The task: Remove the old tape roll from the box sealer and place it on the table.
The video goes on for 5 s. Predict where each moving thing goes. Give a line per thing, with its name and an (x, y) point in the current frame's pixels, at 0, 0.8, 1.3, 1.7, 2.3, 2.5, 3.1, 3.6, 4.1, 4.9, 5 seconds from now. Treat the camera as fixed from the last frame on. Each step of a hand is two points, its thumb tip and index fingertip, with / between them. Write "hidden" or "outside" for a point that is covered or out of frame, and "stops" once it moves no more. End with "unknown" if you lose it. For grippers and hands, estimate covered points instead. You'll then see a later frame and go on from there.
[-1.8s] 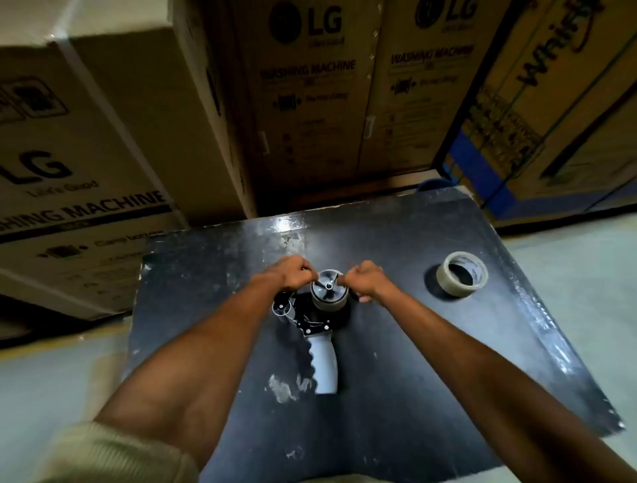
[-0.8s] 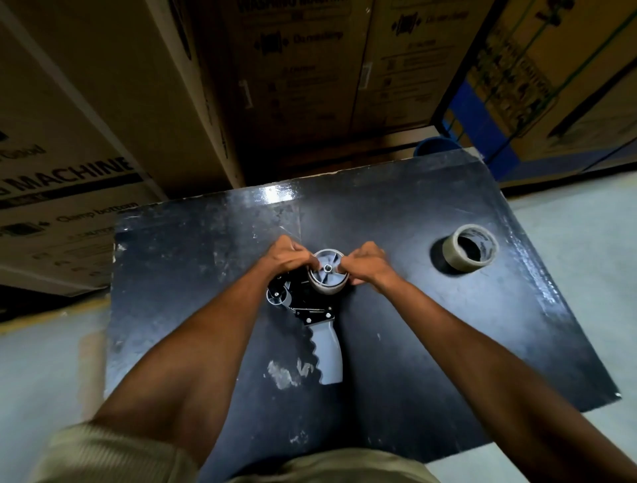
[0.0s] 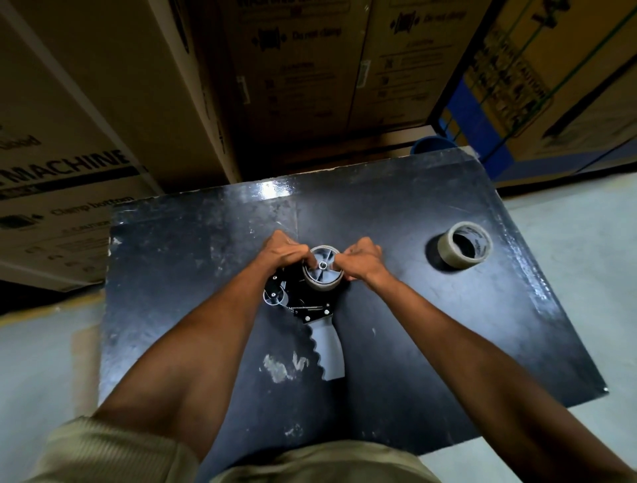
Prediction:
left hand: (321, 266)/(308, 266) (316, 265)/(303, 262) (323, 257)/(306, 263) (313, 263)/(296, 263) (311, 263)/(298, 265) (314, 261)/(305, 267) (316, 294)/(306, 267) (318, 285)/(302, 267) (315, 284)/(303, 269) (310, 284)/(299, 270) (310, 283)/(299, 271)
right hand: (336, 263)/(345, 271) (331, 264)/(342, 271) (335, 266)/(345, 272) (338, 263)/(346, 268) (341, 265)/(344, 264) (340, 265)/(351, 270) (311, 293)/(327, 254) stops

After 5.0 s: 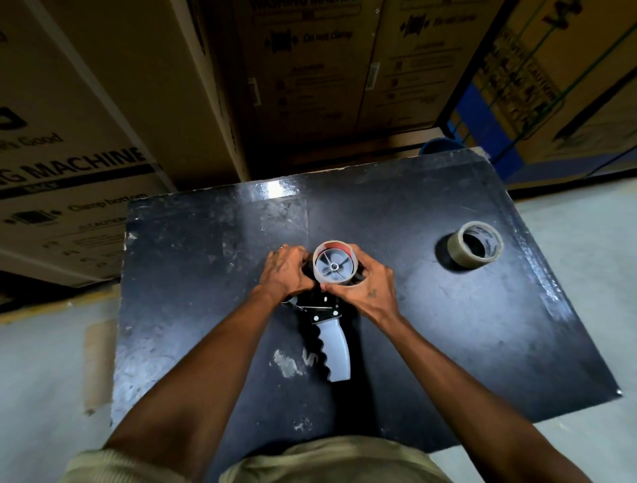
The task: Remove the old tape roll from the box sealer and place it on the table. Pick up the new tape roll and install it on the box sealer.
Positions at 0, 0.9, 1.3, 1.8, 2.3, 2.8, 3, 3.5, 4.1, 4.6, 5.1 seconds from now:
black tape gun with grey handle: (322, 312) (322, 312) (323, 312) (332, 316) (332, 311) (331, 311) (332, 313) (330, 317) (332, 300) (343, 267) (353, 270)
used tape roll with red core: (334, 264) (335, 263) (339, 261) (373, 268) (452, 303) (511, 311) stops
left hand: (320, 280)/(309, 267) (321, 280)/(309, 266) (328, 282)/(313, 267) (341, 296)/(332, 268) (330, 295)/(325, 259) (322, 293)/(301, 247) (317, 288)/(295, 258) (301, 305)/(283, 288) (282, 290)/(303, 304) (310, 254)/(312, 265) (316, 256)/(318, 263)
right hand: (320, 286)/(336, 250) (322, 284)/(339, 248) (325, 283)/(344, 248) (357, 290)/(380, 257) (436, 315)/(462, 299) (488, 316)/(524, 312) (480, 312)/(540, 303) (320, 345)/(335, 338) (324, 325)/(324, 328) (332, 301)/(338, 309) (335, 297)/(342, 309)

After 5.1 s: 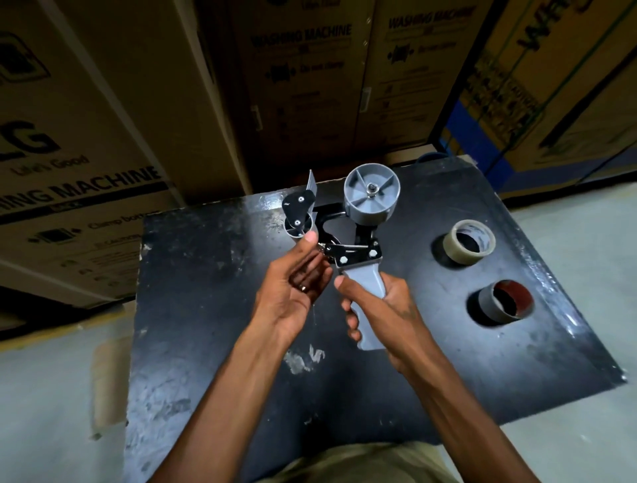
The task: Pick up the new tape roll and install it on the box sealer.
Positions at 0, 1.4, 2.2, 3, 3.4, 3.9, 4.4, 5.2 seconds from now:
black tape gun with grey handle: (351, 253) (354, 233) (344, 235) (340, 278) (342, 285) (346, 285) (346, 298) (346, 298)
full beige tape roll: (469, 242) (469, 242) (469, 242) (469, 242) (469, 242) (469, 242) (470, 239) (429, 250)
left hand: (317, 241)/(319, 250) (328, 231)/(327, 246) (326, 242)/(338, 260) (270, 282)/(287, 279) (277, 281)/(294, 281) (287, 279)/(302, 279) (297, 272)/(312, 272) (338, 257)/(351, 271)
right hand: (336, 278)/(343, 289) (339, 260)/(342, 270) (332, 261)/(334, 270) (333, 308)/(337, 313) (332, 314)/(336, 319) (338, 301)/(353, 320) (443, 252)/(459, 242) (426, 260)/(426, 252)

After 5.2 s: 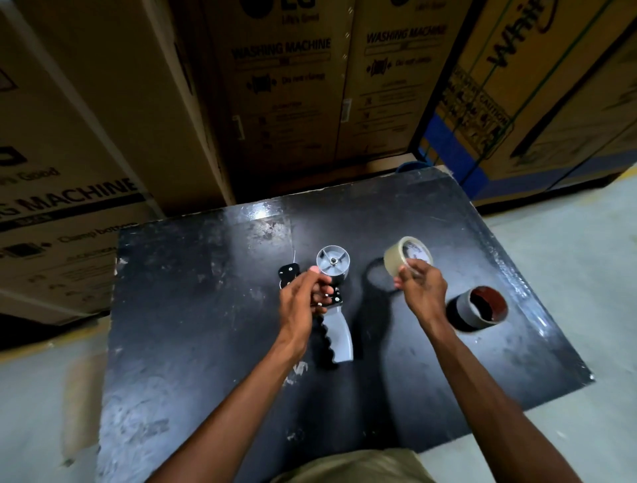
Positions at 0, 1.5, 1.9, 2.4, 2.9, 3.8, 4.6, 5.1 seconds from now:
full beige tape roll: (408, 259) (331, 284) (338, 287) (327, 288) (329, 285) (317, 293) (326, 302) (329, 309)
left hand: (318, 269)/(331, 283) (323, 287)/(304, 254) (334, 297)/(331, 288) (311, 279)/(319, 276) (324, 300)/(316, 280) (304, 281)/(316, 289) (323, 290)/(316, 265) (313, 290)/(307, 271)
right hand: (405, 269)/(405, 262) (340, 294)/(324, 290) (349, 271)/(344, 289) (335, 300)/(327, 288) (344, 276)/(332, 279) (332, 300)/(323, 285) (334, 286)/(327, 292) (335, 295)/(329, 294)

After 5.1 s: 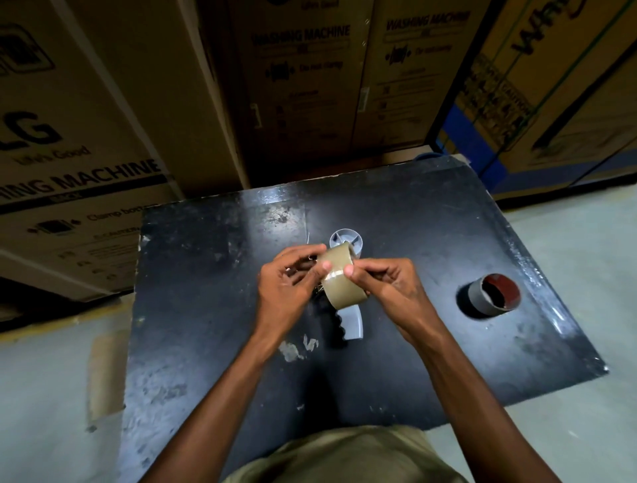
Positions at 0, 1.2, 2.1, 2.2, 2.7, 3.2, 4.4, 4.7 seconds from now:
full beige tape roll: (342, 276) (350, 294) (347, 291) (349, 290) (347, 284) (342, 265) (348, 235) (348, 237)
left hand: (327, 264)/(321, 246) (327, 269)/(332, 278) (319, 271)/(323, 284) (319, 272)/(323, 283) (305, 257)/(322, 264) (333, 233)/(325, 248) (336, 224)/(335, 225) (335, 223)/(333, 225)
right hand: (348, 269)/(342, 269) (351, 277)/(345, 284) (349, 270)/(362, 293) (352, 270)/(358, 291) (349, 271)/(344, 282) (340, 264)/(343, 269) (367, 226)/(370, 221) (365, 228)/(368, 225)

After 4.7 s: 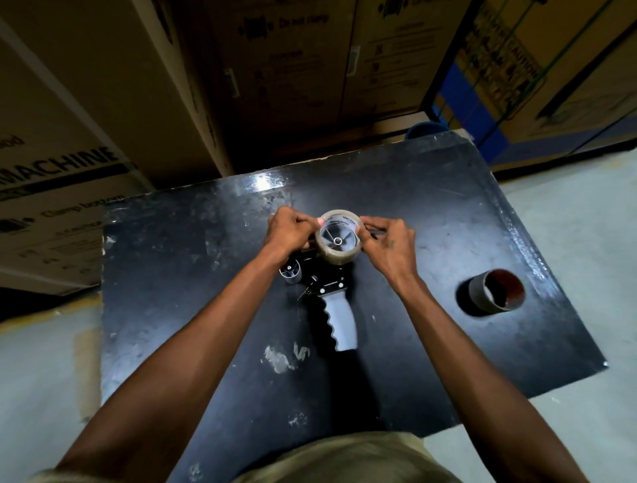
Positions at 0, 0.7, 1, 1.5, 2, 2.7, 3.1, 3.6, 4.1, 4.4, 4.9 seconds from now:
left hand: (324, 220)/(323, 222) (322, 224)/(316, 226) (323, 227)/(318, 227) (323, 225)/(320, 220) (324, 226)/(319, 220) (325, 227)/(323, 222) (324, 228)/(320, 222) (326, 233)/(322, 229) (330, 234)/(324, 230) (328, 231)/(323, 225) (309, 279)/(308, 260)
right hand: (359, 227)/(362, 221) (342, 259)/(355, 233) (339, 263)/(356, 242) (336, 264)/(356, 246) (337, 263)/(355, 245) (335, 265)/(357, 252) (333, 265)/(354, 248) (334, 266)/(355, 250) (335, 267)/(355, 253) (333, 272)/(352, 253) (341, 278)/(369, 248)

